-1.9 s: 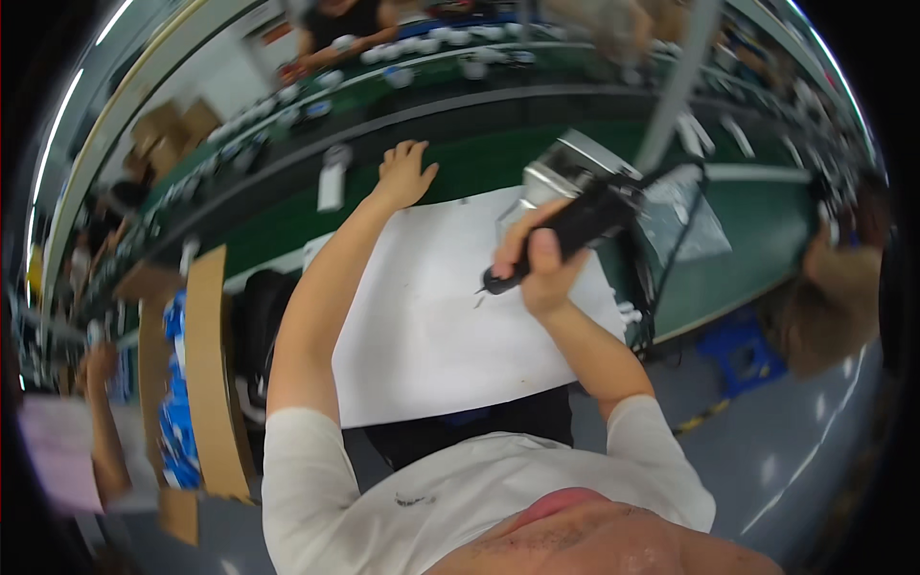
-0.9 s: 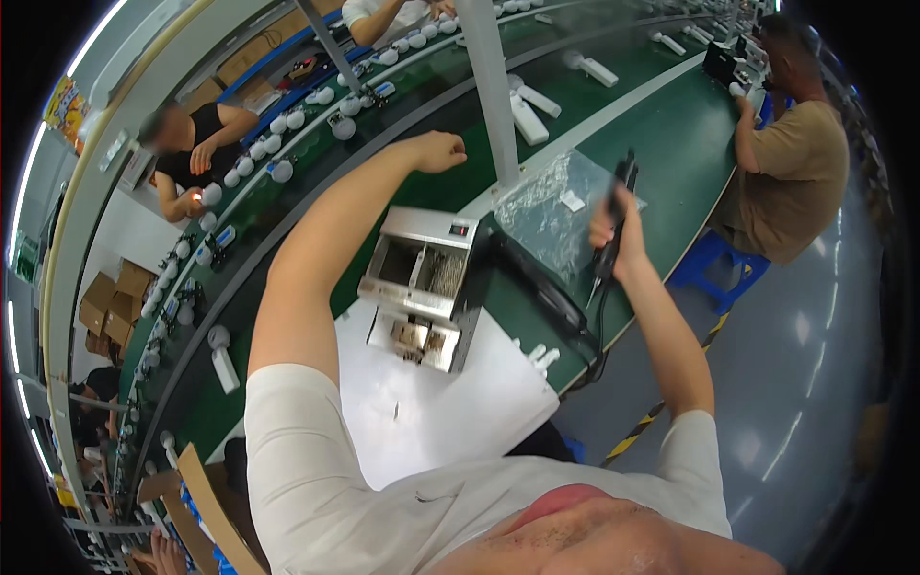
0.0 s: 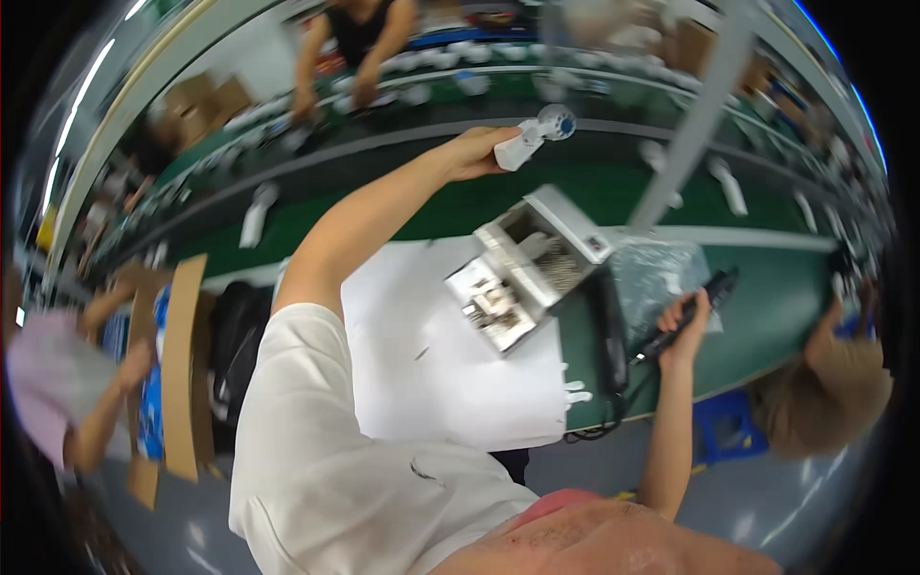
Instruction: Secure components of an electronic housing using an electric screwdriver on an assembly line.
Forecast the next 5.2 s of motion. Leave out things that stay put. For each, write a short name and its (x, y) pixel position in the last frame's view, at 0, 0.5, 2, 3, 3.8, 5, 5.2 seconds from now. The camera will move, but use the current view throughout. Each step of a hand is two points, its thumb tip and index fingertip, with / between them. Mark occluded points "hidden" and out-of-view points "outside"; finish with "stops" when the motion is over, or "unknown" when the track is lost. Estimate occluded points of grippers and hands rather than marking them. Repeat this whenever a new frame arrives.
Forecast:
black electric screwdriver: (686, 315) (699, 325) (421, 321) (489, 263) (413, 294) (477, 323) (479, 328)
white handheld fan housing: (532, 138) (328, 331) (355, 337) (391, 339) (397, 348) (226, 241) (226, 241)
white handheld fan housing: (661, 170) (661, 170) (661, 170) (661, 170) (661, 170) (474, 158) (435, 160)
left hand: (518, 135)/(524, 139) (392, 274)/(411, 272) (401, 300)/(433, 309) (404, 303)/(436, 312) (402, 303)/(438, 320) (482, 193)/(469, 162) (431, 180)/(409, 161)
right hand: (703, 293)/(688, 299) (726, 293)/(710, 297) (413, 324)/(423, 294) (467, 255)/(476, 251) (393, 299)/(396, 286) (462, 314)/(467, 280) (475, 316)/(481, 274)

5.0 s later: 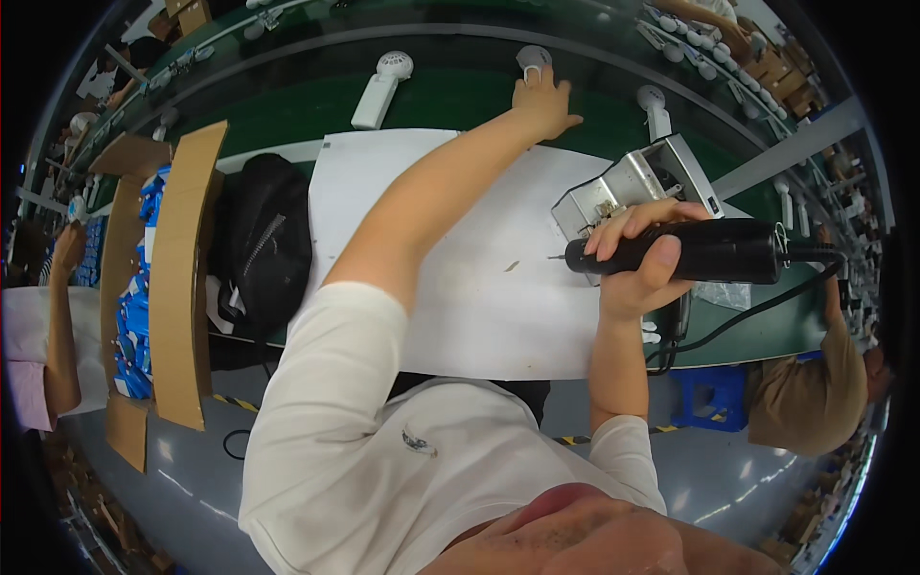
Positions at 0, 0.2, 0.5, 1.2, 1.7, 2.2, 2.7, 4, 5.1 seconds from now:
black electric screwdriver: (683, 250) (684, 256) (685, 295) (633, 259) (668, 292) (670, 290) (671, 288) (598, 220) (697, 217)
white handheld fan housing: (533, 75) (494, 69) (500, 180) (462, 220) (405, 84) (250, 124) stops
white handheld fan housing: (655, 112) (655, 112) (655, 112) (655, 112) (655, 112) (543, 74) (516, 229) (480, 307) (498, 246)
left hand: (567, 111)/(559, 77) (507, 83)/(485, 58) (514, 150)/(494, 141) (496, 197)/(523, 209) (424, 86)/(419, 52) (568, 105)/(549, 83) (509, 205)/(516, 201) (515, 223)/(522, 216) (512, 218)/(527, 223)
right hand: (677, 238)/(672, 204) (696, 244)/(688, 203) (713, 321)/(695, 248) (667, 289)/(640, 224) (676, 326)/(668, 253) unknown

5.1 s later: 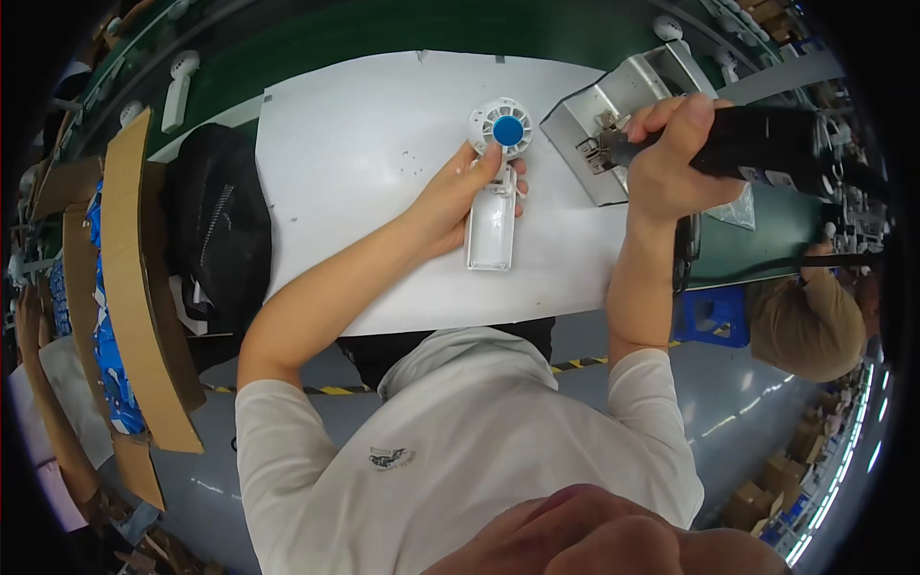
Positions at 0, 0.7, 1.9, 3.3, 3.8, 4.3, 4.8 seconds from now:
black electric screwdriver: (730, 144) (619, 147) (729, 191) (740, 154) (659, 150) (642, 143) (727, 147)
white handheld fan housing: (496, 184) (480, 196) (265, 29) stops
white handheld fan housing: (670, 32) (670, 32) (670, 32) (543, 140) (511, 153) (514, 147) (535, 143)
left hand: (498, 143)/(514, 147) (482, 133)/(523, 150) outside (515, 129)/(535, 137) (525, 128)/(543, 138) stops
right hand: (700, 104)/(693, 93) (609, 143)/(588, 118) (765, 211)/(730, 150) (771, 145)/(731, 104) (710, 153)/(658, 109) (677, 138)/(619, 102) (743, 135)/(727, 110)

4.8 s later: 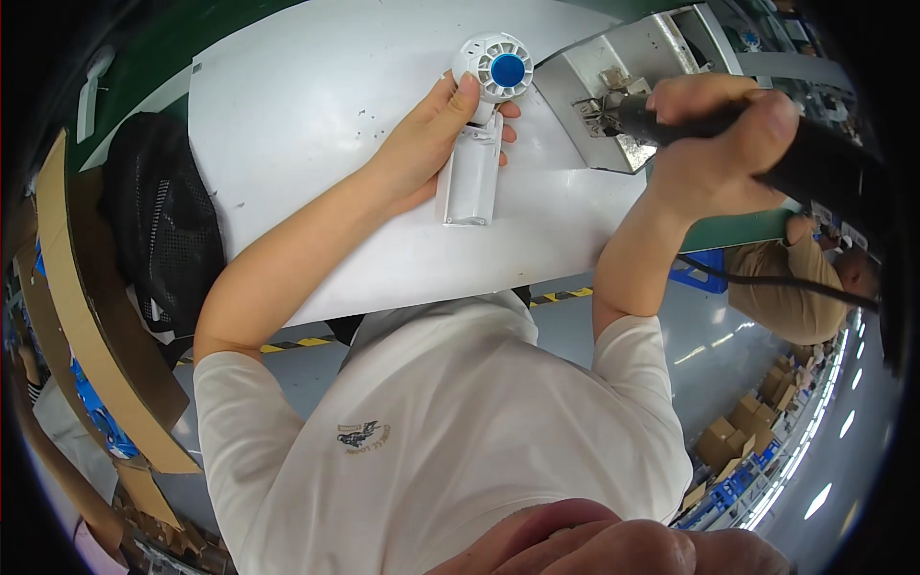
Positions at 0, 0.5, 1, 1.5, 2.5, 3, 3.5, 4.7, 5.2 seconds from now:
black electric screwdriver: (755, 144) (652, 117) (653, 99) (648, 110) (583, 85) (563, 116) (536, 84) (760, 149) (771, 215)
white handheld fan housing: (480, 129) (415, 149) (477, 139) outside hidden hidden hidden hidden hidden
left hand: (473, 76)/(506, 87) (477, 75)/(508, 84) (469, 72)/(504, 91) outside outside (676, 6)/(686, 8) outside outside outside
right hand: (780, 138)/(762, 98) (695, 127)/(630, 66) (644, 110)/(595, 58) (620, 103)/(618, 80) (527, 72)/(531, 60) (480, 131)/(489, 123) (488, 108)/(520, 90) (781, 134)/(742, 100) (807, 225)/(786, 178)

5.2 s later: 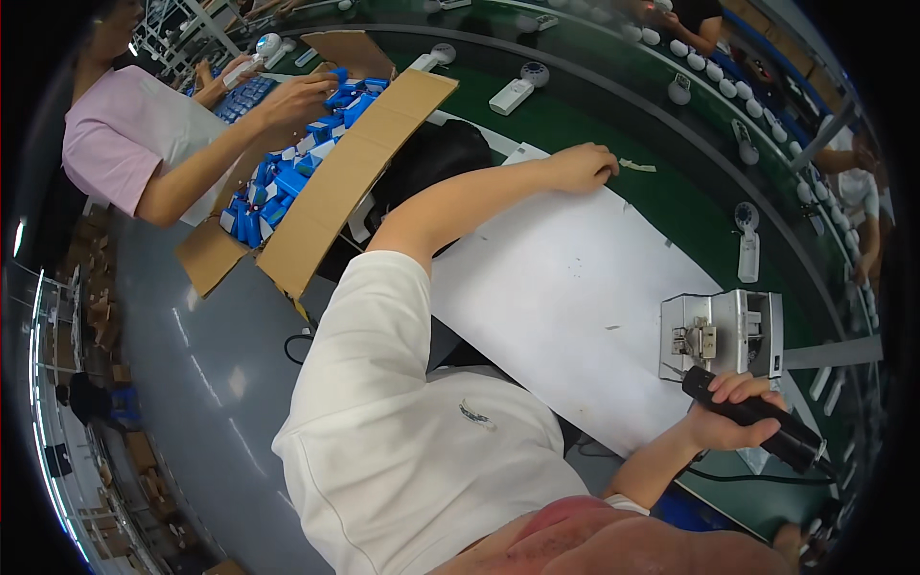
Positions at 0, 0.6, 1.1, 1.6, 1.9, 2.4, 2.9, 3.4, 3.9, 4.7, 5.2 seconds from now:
black electric screwdriver: (750, 417) (737, 462) (720, 496) (720, 453) (710, 451) (717, 508) (716, 509) (727, 459) (702, 335) (692, 304) (737, 352)
white handheld fan housing: (821, 381) (821, 381) (821, 381) (821, 381) (821, 381) (821, 381) (777, 261) (632, 259) (615, 279) (620, 279) (625, 282)
left hand: (603, 172)/(610, 173) (657, 221)/(663, 221) (744, 247)/(748, 248) (706, 242)/(710, 244) (706, 245)/(710, 247) (755, 281)/(760, 283) (757, 268)/(764, 264) (661, 242)/(654, 237) (635, 272)/(638, 285) (632, 273)/(639, 288) (631, 275)/(641, 294)
right hand: (775, 429)/(767, 392) (757, 479)/(756, 446) (727, 516)/(736, 489) (752, 486)/(755, 457) (743, 489)/(750, 465) (723, 522)/(732, 497) (719, 531)/(725, 506) (747, 506)/(754, 462) (726, 367)/(725, 314) (699, 302)/(688, 282) (746, 350)/(743, 326)

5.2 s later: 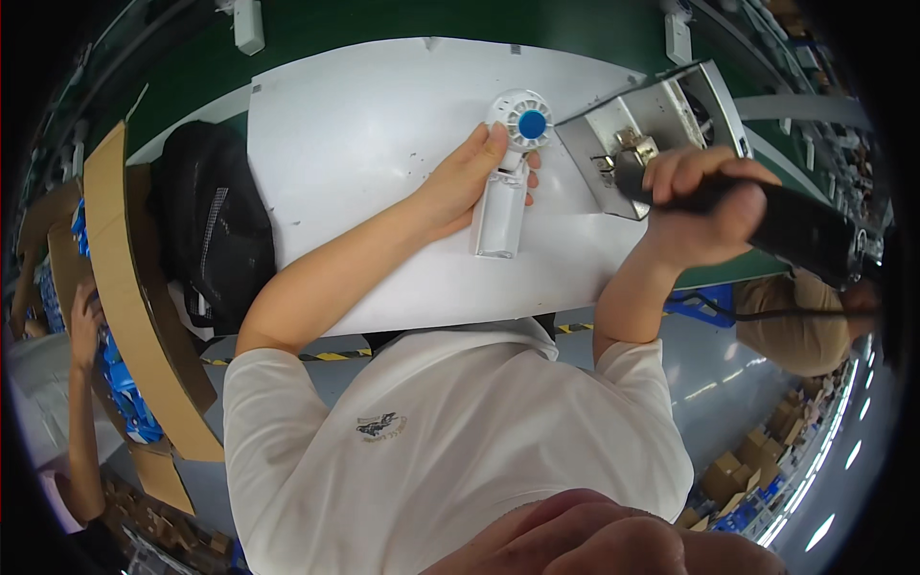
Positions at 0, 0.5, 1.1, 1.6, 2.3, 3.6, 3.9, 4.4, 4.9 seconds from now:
black electric screwdriver: (740, 208) (639, 165) (697, 185) (723, 316) (702, 301) (719, 293) (699, 291) (713, 337) (701, 337)
white handheld fan housing: (509, 172) (480, 180) (562, 206) outside (260, 32) (222, 65) stops
left hand: (503, 124)/(529, 134) (507, 123)/(530, 131) (501, 104)/(504, 104) (372, 9)/outside (332, 35)/(330, 21) (543, 291)/(551, 273) (538, 300)/(554, 276) (627, 308)/(655, 290) (637, 295)/(659, 273)
right hand: (756, 205)/(733, 160) (660, 160)/(620, 122) (664, 175)/(664, 143) (741, 318)/(726, 278) (715, 298)/(703, 258) (761, 297)/(743, 276) (733, 294)/(715, 278) (748, 338)/(736, 322) (742, 338)/(729, 320)

